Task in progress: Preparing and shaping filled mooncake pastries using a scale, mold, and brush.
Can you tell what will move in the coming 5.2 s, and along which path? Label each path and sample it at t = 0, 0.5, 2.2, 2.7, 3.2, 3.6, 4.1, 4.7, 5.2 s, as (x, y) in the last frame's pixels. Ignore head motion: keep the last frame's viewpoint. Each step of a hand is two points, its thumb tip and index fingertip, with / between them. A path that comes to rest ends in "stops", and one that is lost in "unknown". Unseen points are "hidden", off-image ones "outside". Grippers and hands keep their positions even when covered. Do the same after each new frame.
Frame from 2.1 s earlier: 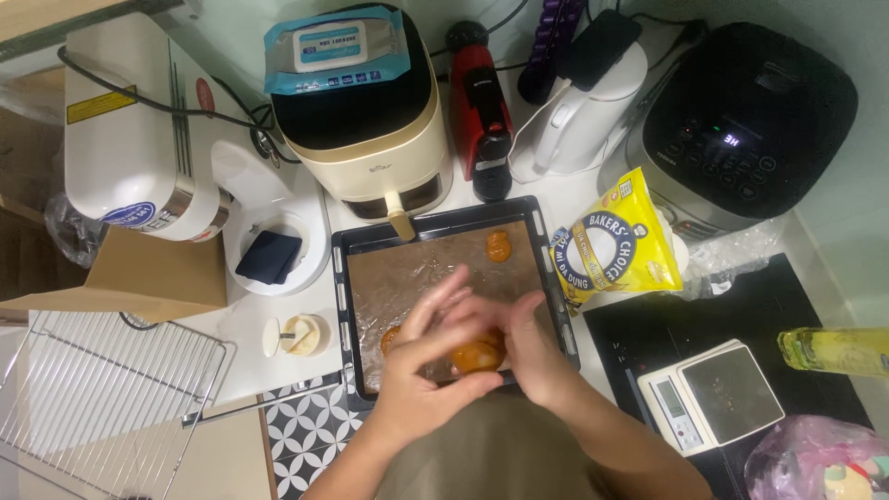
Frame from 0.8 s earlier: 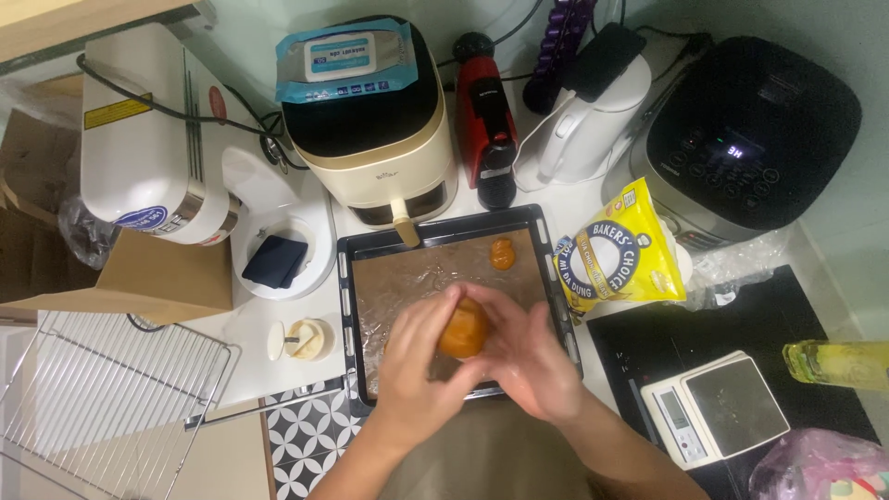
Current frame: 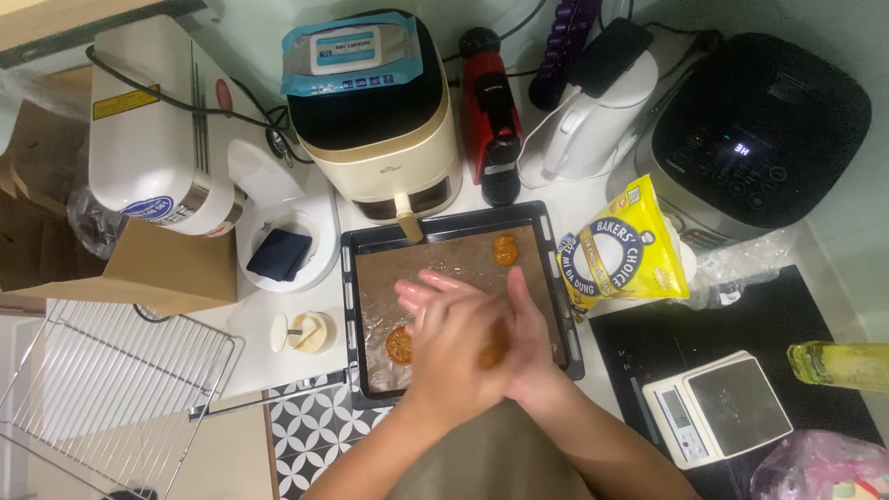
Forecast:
golden-brown mooncake dough ball: (492, 346) hidden hidden (548, 290) (476, 314) (495, 275) stops
cream plastic mooncake press mold: (304, 332) (304, 332) (339, 340) (309, 317) (350, 355) (564, 340) outside outside outside
left hand: (525, 347)/(498, 302) (508, 339)/(497, 292) (347, 319)/(325, 328) (275, 317)/(285, 308) (281, 323)/(311, 323) (511, 358)/(523, 335) outside/(713, 480) outside outside
right hand: (521, 267)/(422, 283) (502, 281)/(421, 285) unknown

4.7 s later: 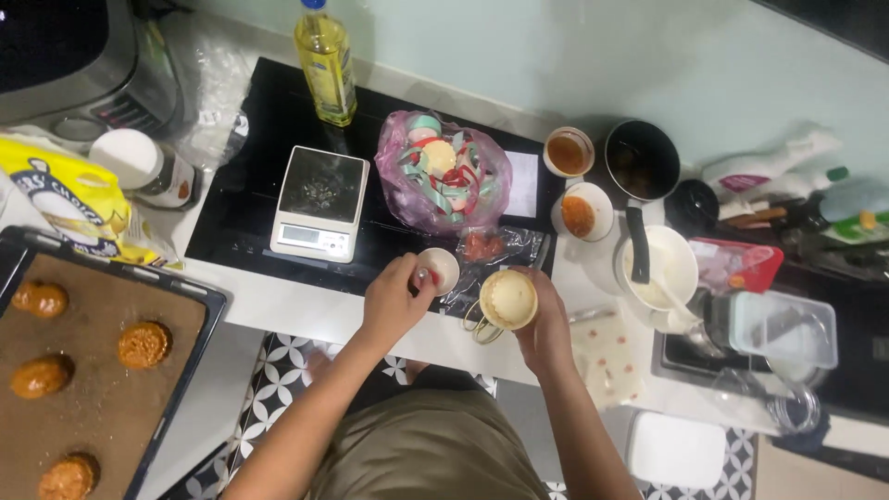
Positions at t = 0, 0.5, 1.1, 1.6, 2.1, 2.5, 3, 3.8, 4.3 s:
cream plastic mooncake press mold: (508, 299) (498, 282) (483, 272) (485, 283) (483, 290) stops
small red silicone pastry brush: (428, 278) (424, 279) (474, 270) (488, 265) (492, 273) (484, 283) (475, 278) (480, 297) (470, 278)
left hand: (430, 278)/(420, 270) (414, 277)/(410, 272) (462, 329)/(472, 287) (466, 343)/(480, 297) (472, 349)/(489, 309) (469, 343)/(476, 307) (459, 334)/(462, 301) (472, 320)/(465, 301) (467, 313)/(466, 288)
right hand: (540, 274)/(512, 269) (528, 255)/(501, 253) (514, 240)/(481, 233) (516, 240)/(481, 238) (509, 250)/(475, 245) (506, 246)/(468, 250) (508, 246)/(471, 248) (501, 250)/(469, 250) (513, 248)/(479, 245)

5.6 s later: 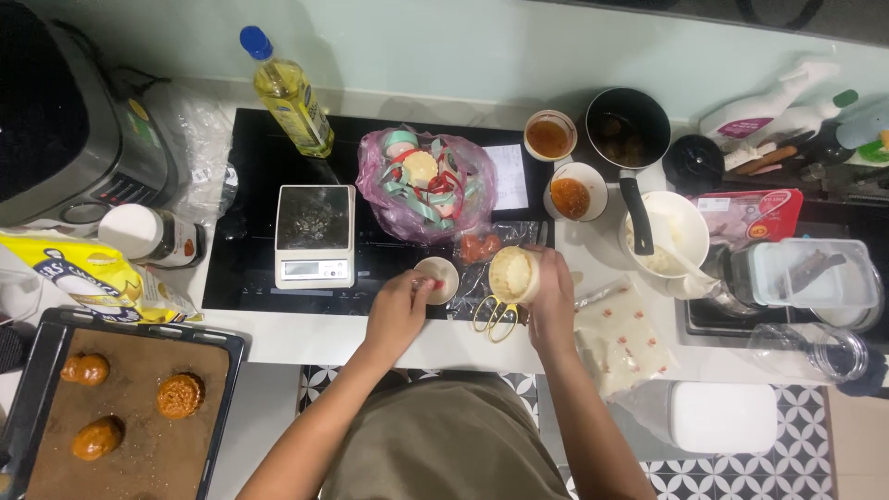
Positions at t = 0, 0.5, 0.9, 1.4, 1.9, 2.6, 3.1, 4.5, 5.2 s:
golden-brown mooncake dough ball: (97, 439) (97, 439) (97, 439) (97, 439) (97, 439) (97, 439) (97, 439) outside outside
cream plastic mooncake press mold: (514, 275) (490, 279) (482, 291) (483, 310) (502, 307) (487, 318) (258, 491) outside outside
small red silicone pastry brush: (432, 285) (464, 277) (472, 283) (478, 301) (502, 317) (440, 310) (440, 310) hidden hidden
left hand: (429, 282)/(424, 282) (418, 287)/(424, 277) (472, 338)/(471, 302) (470, 336)/(475, 311) (484, 299)/(481, 291) (401, 306)/(349, 296) outside outside outside
right hand: (551, 253)/(526, 249) (527, 251)/(494, 246) (517, 255)/(482, 250) (495, 264)/(467, 270) (515, 261)/(486, 266) (499, 317)/(469, 278) (235, 479)/(215, 492) outside outside

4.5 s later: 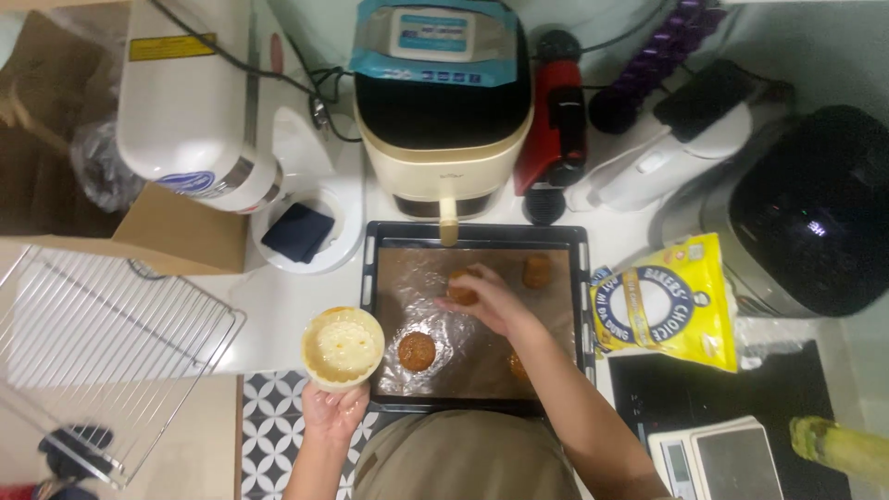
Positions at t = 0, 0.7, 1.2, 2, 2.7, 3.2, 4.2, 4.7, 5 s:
golden-brown mooncake dough ball: (463, 287) (419, 278) hidden hidden hidden hidden hidden hidden hidden
cream plastic mooncake press mold: (343, 347) (373, 340) (423, 281) (437, 281) (432, 280) (437, 281) (438, 278) (432, 283) (429, 282)
left hand: (335, 365)/(343, 342) (331, 360)/(327, 361) (415, 268)/(404, 272) (424, 281)/(428, 258) (443, 248)/(426, 264) (438, 248)/(424, 265) (437, 247)/(432, 258) (437, 247)/(424, 260) (449, 249)/(424, 266)
right hand: (458, 274)/(457, 270) (424, 281)/(422, 263) (435, 302)/(429, 257) (427, 307)/(430, 257) (418, 303)/(420, 269) (419, 300)/(425, 260) (420, 297)/(424, 253) (416, 304)/(422, 278) (414, 298)/(418, 279)

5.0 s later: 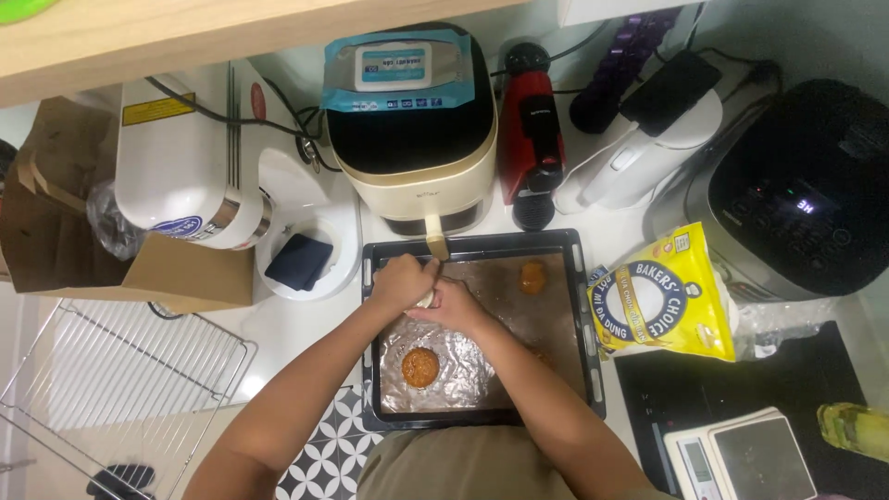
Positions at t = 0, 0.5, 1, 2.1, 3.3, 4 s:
golden-brown mooncake dough ball: hidden hidden hidden (442, 333) (445, 348) (453, 349)
cream plastic mooncake press mold: (424, 297) (428, 297) (417, 296) (414, 344) (414, 361) (414, 370)
left hand: (438, 263)/(418, 282) (427, 262)/(418, 277) (432, 259)/(417, 276) (396, 309)/(397, 340) (385, 324)/(387, 359) (363, 329)/(370, 364)
right hand: (410, 315)/(415, 295) (413, 316)/(418, 288) (423, 316)/(429, 263) (458, 301)/(425, 316) (452, 335)/(428, 343) (460, 361)/(443, 324)

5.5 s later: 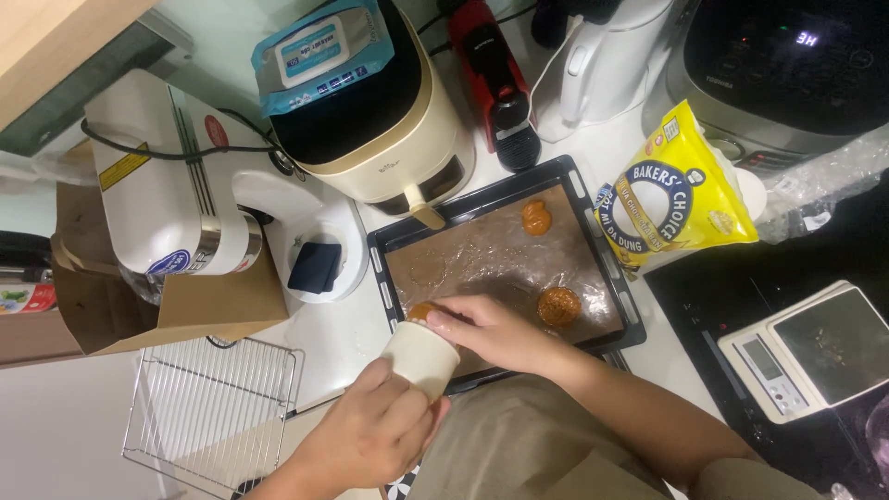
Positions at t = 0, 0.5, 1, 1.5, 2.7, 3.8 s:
golden-brown mooncake dough ball: (424, 315) (427, 323) (465, 341) (469, 333) (463, 317) (462, 320)
cream plastic mooncake press mold: (420, 361) (420, 367) (441, 372) (448, 369) (443, 348) (435, 349)
left hand: (439, 400)/(422, 414) (440, 416)/(418, 424) (442, 454)/(443, 432) (437, 455)/(440, 427) (458, 390)/(436, 397) (425, 345)/(400, 372)
right hand: (431, 319)/(413, 322) (436, 321)/(414, 324) (442, 316)/(436, 338) (450, 323)/(437, 334) (461, 301)/(446, 333) (471, 293)/(444, 331)

